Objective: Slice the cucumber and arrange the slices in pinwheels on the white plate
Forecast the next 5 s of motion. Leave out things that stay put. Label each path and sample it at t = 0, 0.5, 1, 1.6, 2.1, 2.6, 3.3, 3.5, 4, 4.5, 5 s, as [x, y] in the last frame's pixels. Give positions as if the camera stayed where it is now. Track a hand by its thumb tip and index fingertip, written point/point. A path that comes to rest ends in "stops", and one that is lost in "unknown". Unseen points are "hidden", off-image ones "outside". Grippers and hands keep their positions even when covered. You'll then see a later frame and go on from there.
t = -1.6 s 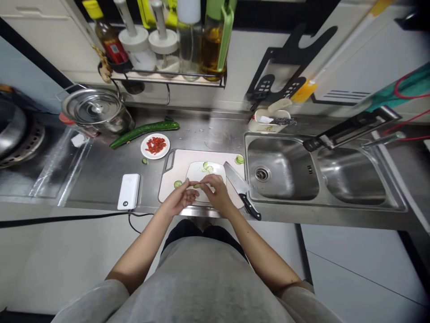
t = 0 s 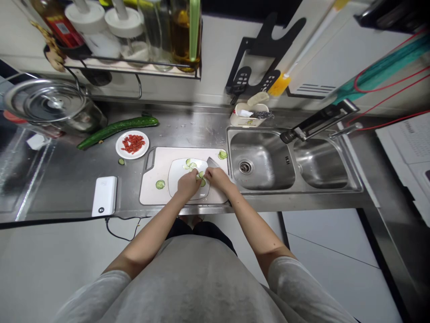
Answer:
thin cucumber slice: hidden hidden hidden hidden hidden hidden [160, 184] [160, 183] [159, 183] [171, 187] [179, 187]
left hand: [200, 178]/[198, 174] [200, 179]/[197, 175] [196, 178]/[192, 176] [199, 187]/[202, 180] [199, 187]/[202, 180] [184, 186]/[185, 184] [153, 186]/[154, 184] [161, 183]/[157, 185] [161, 182]/[157, 183] [166, 182]/[168, 186] [179, 186]/[176, 179]
right hand: [205, 174]/[206, 176] [206, 175]/[206, 174] [213, 170]/[212, 171] [203, 175]/[207, 178] [203, 176]/[207, 178] [215, 174]/[215, 177] [188, 201]/[188, 203] [189, 202]/[189, 204] [184, 198]/[184, 199] [176, 185]/[176, 187] [183, 189]/[183, 191]

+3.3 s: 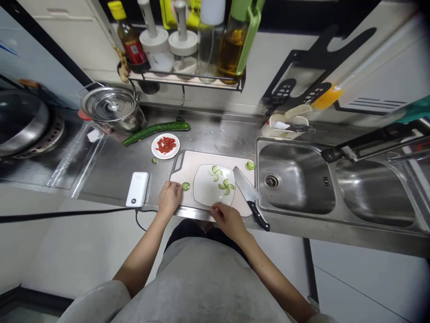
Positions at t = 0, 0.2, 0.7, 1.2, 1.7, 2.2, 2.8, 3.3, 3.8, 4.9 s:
thin cucumber slice: [185, 187] [185, 186] [186, 186] [199, 192] [206, 193] [209, 193] [209, 196] [183, 187] [177, 186] [210, 194]
left hand: [179, 188]/[180, 186] [186, 186]/[181, 187] [187, 185]/[183, 186] [195, 187]/[195, 191] [207, 192]/[203, 185] [210, 192]/[206, 183] [210, 198]/[209, 188] [184, 188]/[181, 180] [177, 187]/[174, 179] [209, 198]/[212, 190]
right hand: [212, 209]/[211, 211] [213, 210]/[212, 211] [209, 205]/[208, 206] [203, 191]/[202, 193] [210, 196]/[209, 198] [211, 195]/[211, 199] [212, 200]/[211, 203] [188, 198]/[188, 201] [186, 198]/[183, 198] [212, 200]/[210, 201]

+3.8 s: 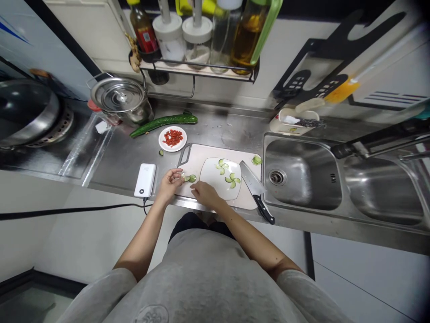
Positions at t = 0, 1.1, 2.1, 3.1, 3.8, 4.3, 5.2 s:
thin cucumber slice: [186, 178] [219, 188] stops
left hand: [187, 178]/[183, 171] [216, 190]/[220, 183] [214, 188]/[219, 184] [214, 188]/[219, 184] [214, 188]/[219, 184] [200, 177]/[200, 173] [187, 178]/[188, 178]
right hand: [194, 190]/[190, 190] [219, 192]/[217, 194] [219, 191]/[218, 191] [219, 194]/[218, 194] [219, 195]/[218, 194] [221, 194]/[219, 190] [217, 191]/[214, 187]

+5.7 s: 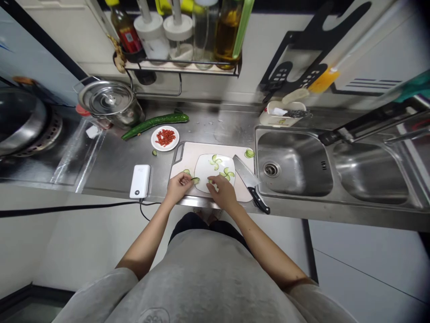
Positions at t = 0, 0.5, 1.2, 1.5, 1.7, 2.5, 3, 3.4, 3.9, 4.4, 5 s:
thin cucumber slice: [196, 179] [207, 184] [211, 183] stops
left hand: [194, 181]/[191, 180] [202, 180]/[206, 183] [212, 184]/[207, 174] [213, 186]/[210, 177] [211, 187]/[211, 181] [208, 186]/[208, 185] [208, 185]/[207, 187] [210, 185]/[207, 187] [211, 189]/[208, 186] [211, 187]/[209, 185] [211, 183]/[211, 184]
right hand: [208, 183]/[207, 179] [211, 182]/[210, 184] [215, 185]/[215, 189] [215, 186]/[216, 188] [215, 185]/[216, 186] [214, 183]/[214, 184] stops

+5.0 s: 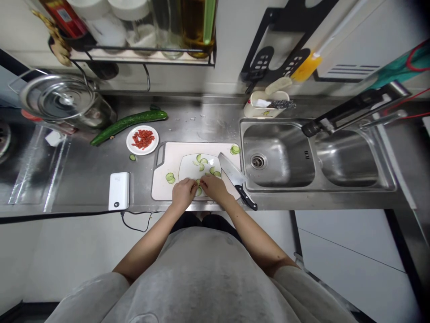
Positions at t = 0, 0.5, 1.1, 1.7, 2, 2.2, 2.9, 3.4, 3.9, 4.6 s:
right hand: [201, 181]/[201, 183] [201, 181]/[202, 183] [201, 185]/[203, 186] [203, 190]/[202, 183] [203, 190]/[203, 184] [202, 190]/[203, 185] [202, 183]/[201, 184] stops

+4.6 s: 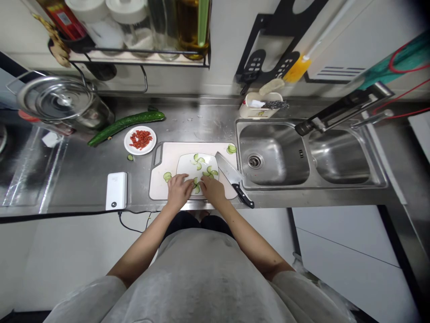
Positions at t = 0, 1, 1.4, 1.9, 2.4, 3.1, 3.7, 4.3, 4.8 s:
thin cucumber slice: [167, 177] [168, 176] [182, 183] [192, 189] [189, 183] [183, 170] stops
left hand: [193, 184]/[194, 181] [168, 176]/[165, 177] [181, 182]/[177, 183] [192, 188]/[187, 197] [188, 180]/[188, 183] [185, 172]/[181, 171] [181, 169]/[181, 167] stops
right hand: [201, 181]/[201, 180] [212, 189]/[211, 188] [203, 186]/[202, 181] [194, 188]/[194, 190] [193, 184]/[189, 183] [187, 174]/[187, 176] stops

